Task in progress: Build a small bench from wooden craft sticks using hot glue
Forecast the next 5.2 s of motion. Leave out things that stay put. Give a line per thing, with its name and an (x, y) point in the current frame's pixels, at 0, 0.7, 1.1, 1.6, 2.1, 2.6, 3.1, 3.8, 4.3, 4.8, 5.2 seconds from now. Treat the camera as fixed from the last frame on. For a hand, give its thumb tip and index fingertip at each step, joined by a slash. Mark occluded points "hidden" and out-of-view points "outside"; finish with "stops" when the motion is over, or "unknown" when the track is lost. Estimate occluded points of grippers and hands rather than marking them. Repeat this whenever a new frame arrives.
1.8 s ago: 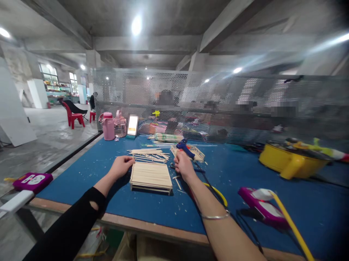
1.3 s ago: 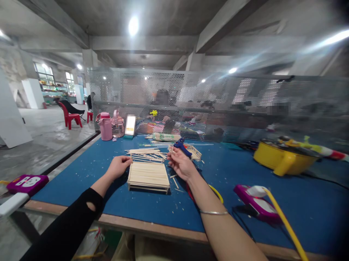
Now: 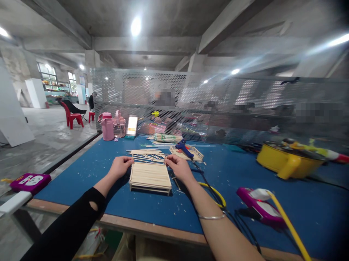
wooden craft stick bench: (151, 177) (151, 177) (151, 177) (151, 177) (151, 177) (151, 177) (151, 177) (148, 176) (134, 168) stops
short wooden stick pieces: hidden hidden hidden hidden hidden hidden hidden (164, 193) (158, 163) (159, 161) (166, 156)
left hand: (134, 161)/(135, 161) (137, 160)/(134, 165) (136, 161)/(135, 166) (135, 161)/(135, 163) (135, 161)/(134, 164) (136, 161)/(135, 164) (135, 161)/(135, 164) (160, 198)/(163, 199) (157, 161)/(156, 166) (162, 165)/(161, 172) (157, 173)/(158, 162)
right hand: (165, 160)/(165, 162) (164, 160)/(165, 162) (164, 160)/(165, 162) (165, 162)/(165, 163) (164, 161)/(164, 163) (164, 162)/(164, 164) (164, 162)/(164, 164) (162, 170)/(166, 171) (161, 161)/(160, 161) (159, 162)/(159, 163) (165, 156)/(164, 158)

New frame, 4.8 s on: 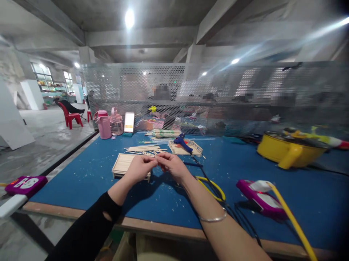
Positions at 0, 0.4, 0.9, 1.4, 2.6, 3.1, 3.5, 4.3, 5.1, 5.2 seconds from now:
red and yellow scissors: (193, 190) (193, 190) (193, 190) (193, 190) (193, 190) (193, 190) (193, 190) hidden (197, 181) (194, 178)
black cutting pliers: hidden hidden hidden hidden (170, 171) (169, 168) (171, 167) (149, 156) (155, 154) (155, 154)
short wooden stick pieces: (156, 157) (162, 152) (161, 152) (157, 157) (154, 158) (151, 156) (150, 155) (150, 154) (153, 158) (153, 158)
left hand: (159, 161)/(158, 168) (153, 170)/(155, 158) (132, 167)/(131, 162) (158, 156)/(159, 157) (155, 160)/(157, 162) (154, 155)/(153, 159) (153, 155)/(152, 158) (154, 156)/(154, 157) (156, 159)/(155, 160) (157, 159)/(155, 160)
right hand: (155, 158)/(156, 159) (161, 152)/(161, 154) (160, 153)/(162, 155) (156, 159)/(159, 161) (197, 185)/(198, 180) (191, 174)/(190, 179) (187, 173)/(188, 176) (172, 160)/(172, 159) (195, 181)/(190, 166) (193, 178)/(187, 163)

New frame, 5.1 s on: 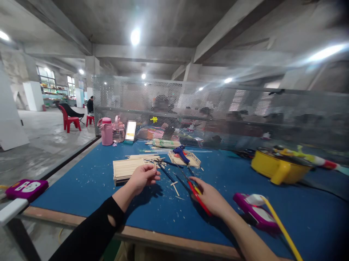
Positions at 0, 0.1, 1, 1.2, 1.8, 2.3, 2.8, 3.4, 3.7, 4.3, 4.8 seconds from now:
red and yellow scissors: (196, 192) (193, 189) (173, 173) (176, 171) (179, 170) (171, 174) (176, 172) (172, 173) (172, 173) (169, 174) (173, 172)
short wooden stick pieces: (155, 167) (155, 167) (162, 175) (162, 176) (164, 176) (160, 176) (157, 170) (160, 168) (158, 169) (157, 179) (159, 175)
left hand: (158, 168)/(157, 169) (159, 169)/(157, 170) (165, 175)/(163, 179) (160, 166)/(164, 178) (167, 180)/(164, 186) (166, 181)/(163, 170) (160, 173)/(160, 172) (161, 169)/(163, 169) (161, 169)/(163, 169) (155, 164)/(154, 177) (157, 167)/(158, 177)
right hand: (194, 193)/(189, 178) (192, 189)/(187, 174) (161, 170)/(164, 163) (165, 170)/(168, 163) (167, 169)/(170, 162) (160, 174)/(163, 166) (168, 168)/(167, 165) (159, 173)/(162, 165) (159, 173)/(163, 164) (161, 178)/(162, 169) (164, 176)/(165, 168)

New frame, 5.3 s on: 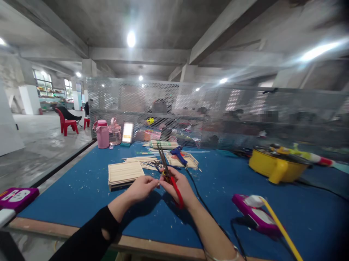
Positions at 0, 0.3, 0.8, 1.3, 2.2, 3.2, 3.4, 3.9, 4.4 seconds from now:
red and yellow scissors: (168, 176) (170, 176) (163, 181) stops
short wooden stick pieces: (159, 183) (160, 178) (152, 168) stops
left hand: (160, 177)/(158, 189) (162, 178)/(161, 186) (154, 170)/(156, 171) (153, 171)/(157, 172) stops
right hand: (160, 181)/(160, 172) (160, 179)/(162, 169) (154, 189)/(154, 171) (154, 189)/(156, 170) (162, 186)/(154, 174) (163, 188)/(155, 172) (163, 188)/(154, 172) stops

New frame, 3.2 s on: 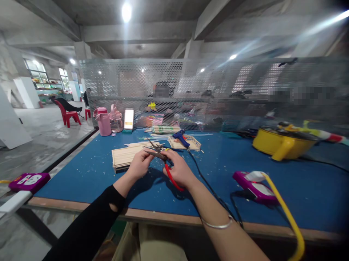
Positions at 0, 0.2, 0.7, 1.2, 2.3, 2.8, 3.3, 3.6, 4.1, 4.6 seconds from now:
red and yellow scissors: (165, 162) (165, 162) (165, 162) (165, 163) (165, 163) (165, 163) (165, 163) (167, 158) (174, 156) (170, 158)
short wooden stick pieces: (154, 153) (154, 153) (154, 153) (154, 153) (154, 153) (155, 154) (154, 153) (157, 151) (161, 156) (159, 160)
left hand: (154, 154)/(158, 155) (154, 154)/(159, 156) (155, 154)/(160, 156) (155, 154)/(160, 155) (155, 155)/(160, 157) (155, 155)/(161, 156) (154, 155)/(160, 157) (156, 150)/(157, 155) (162, 156)/(161, 157) (160, 161)/(163, 160)
right hand: (167, 169)/(158, 154) (166, 169)/(158, 155) (167, 169)/(157, 155) (166, 168)/(157, 157) (166, 169)/(158, 155) (167, 169)/(159, 155) (166, 168)/(159, 156) (164, 161)/(161, 156) (162, 156)/(165, 150) (161, 158)/(162, 151)

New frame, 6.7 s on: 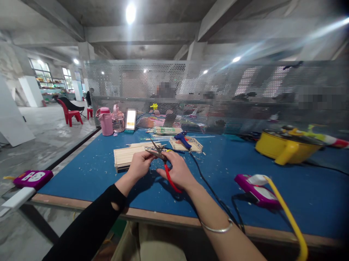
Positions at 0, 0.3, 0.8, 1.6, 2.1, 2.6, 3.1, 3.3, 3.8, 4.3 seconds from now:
red and yellow scissors: (165, 163) (165, 164) (177, 156) (166, 157) (167, 158) (173, 156) (172, 157) stops
left hand: (156, 156)/(161, 155) (154, 158)/(162, 155) (157, 150)/(154, 153) (156, 146)/(155, 148) (154, 146)/(154, 147) (160, 155)/(159, 153) (162, 152)/(161, 151) (163, 153)/(162, 151) (162, 153)/(160, 148) (159, 150)/(157, 148)
right hand: (158, 170)/(159, 154) (158, 169)/(159, 156) (166, 155)/(167, 151) (156, 160)/(163, 149) (157, 160)/(164, 146) (161, 156)/(167, 147) (161, 158)/(167, 147) (160, 158)/(167, 147) (159, 159)/(164, 151) (157, 161)/(163, 151)

